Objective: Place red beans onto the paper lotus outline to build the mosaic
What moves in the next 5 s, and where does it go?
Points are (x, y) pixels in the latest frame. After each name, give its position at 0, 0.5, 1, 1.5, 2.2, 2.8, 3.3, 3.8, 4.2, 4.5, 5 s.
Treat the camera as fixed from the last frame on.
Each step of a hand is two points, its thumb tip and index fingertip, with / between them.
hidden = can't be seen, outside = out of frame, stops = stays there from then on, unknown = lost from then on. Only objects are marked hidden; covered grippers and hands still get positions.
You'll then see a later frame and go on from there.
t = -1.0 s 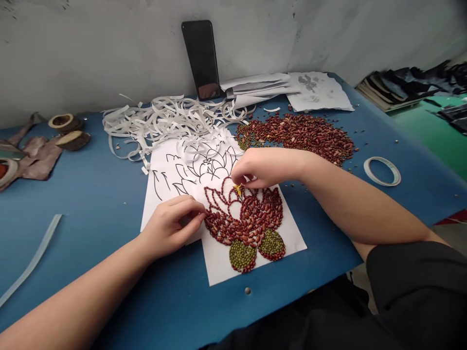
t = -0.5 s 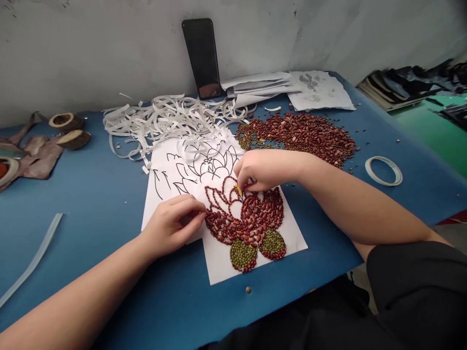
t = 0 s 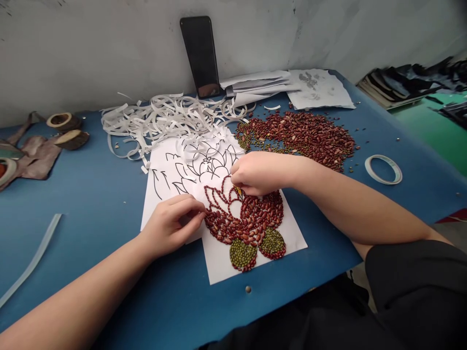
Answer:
right hand: (244, 186)/(248, 188) (246, 188)/(239, 191) (243, 188)/(236, 191) (243, 185)/(235, 191) (246, 181)/(240, 184) (245, 185)/(235, 192) (236, 186)/(233, 191) (237, 184)/(232, 191) (243, 181)/(236, 183) (247, 185)/(248, 187) (243, 187)/(245, 188)

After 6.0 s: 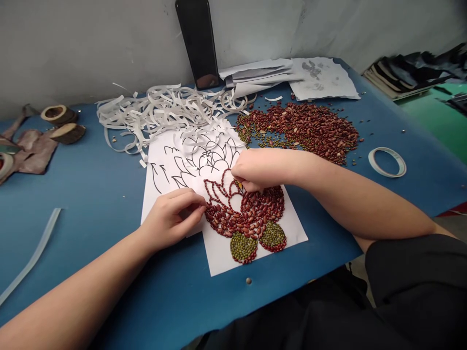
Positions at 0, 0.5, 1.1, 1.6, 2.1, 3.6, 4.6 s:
small yellow bean: hidden hidden hidden hidden hidden (244, 162) (238, 182)
left hand: (201, 206)/(204, 210) (205, 209)/(211, 203) (204, 208)/(211, 206) (204, 208)/(210, 207) stops
right hand: (247, 180)/(249, 181) (250, 179)/(250, 182) (268, 152)/(268, 156) (274, 146)/(274, 148) (268, 142)/(262, 146) (247, 162)/(248, 168) (241, 181)/(241, 187)

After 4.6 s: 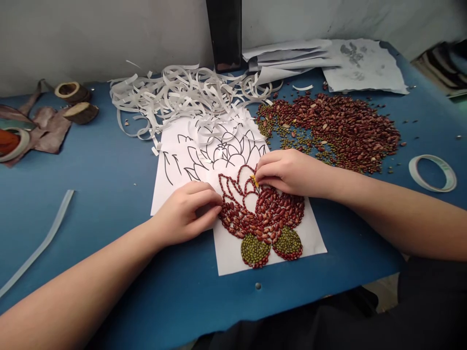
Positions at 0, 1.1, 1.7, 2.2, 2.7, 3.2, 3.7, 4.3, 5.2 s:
right hand: (259, 179)/(258, 185) (259, 180)/(262, 182) (263, 184)/(267, 187) (263, 187)/(271, 189) (271, 166)/(275, 170) (286, 146)/(279, 146) (283, 143)/(280, 148) (286, 140)/(287, 144) (280, 161)/(277, 164)

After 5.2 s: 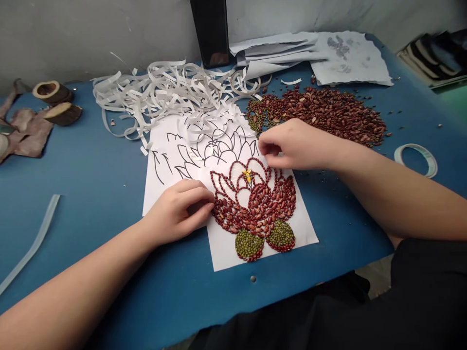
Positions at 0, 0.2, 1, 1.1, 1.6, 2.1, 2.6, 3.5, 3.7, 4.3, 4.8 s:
small yellow bean: (260, 152) (248, 175) (247, 175) (247, 175) (246, 176) (248, 178) (249, 178) (247, 175) (247, 175) (248, 176) (249, 179)
right hand: (270, 156)/(268, 159) (259, 177)/(259, 182) (253, 180)/(250, 185) (253, 179)/(251, 184) (253, 179)/(251, 183) (256, 178)/(253, 182) (256, 181)/(256, 185) (254, 183)/(256, 185) (253, 184)/(256, 186) (256, 182)/(256, 185) (257, 168)/(253, 171)

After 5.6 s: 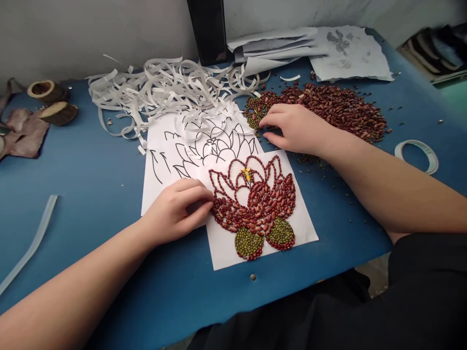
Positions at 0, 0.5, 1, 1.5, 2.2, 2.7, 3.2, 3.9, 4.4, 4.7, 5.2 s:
small yellow bean: hidden hidden hidden hidden (269, 128) (270, 126) (245, 172) (246, 172) (246, 172) (248, 174) (244, 173)
right hand: (264, 135)/(257, 131) (273, 115)/(262, 120) (255, 130)/(247, 131) (259, 126)/(255, 130) (272, 131)/(269, 135) (274, 126)/(271, 131) (251, 174)/(250, 181) (248, 177)/(245, 181) (252, 180)/(247, 188) (254, 174)/(248, 180) (244, 179)/(245, 184)

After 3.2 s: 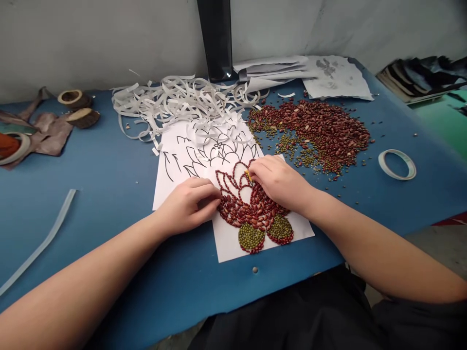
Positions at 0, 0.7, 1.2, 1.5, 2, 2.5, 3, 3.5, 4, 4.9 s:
right hand: (255, 174)/(253, 181) (252, 177)/(248, 182) (255, 180)/(251, 188) (257, 174)/(252, 180) (248, 179)/(249, 184) (254, 183)/(254, 188) (254, 184)/(256, 190) (258, 183)/(260, 187) (256, 185)/(256, 184) (252, 193)/(258, 186)

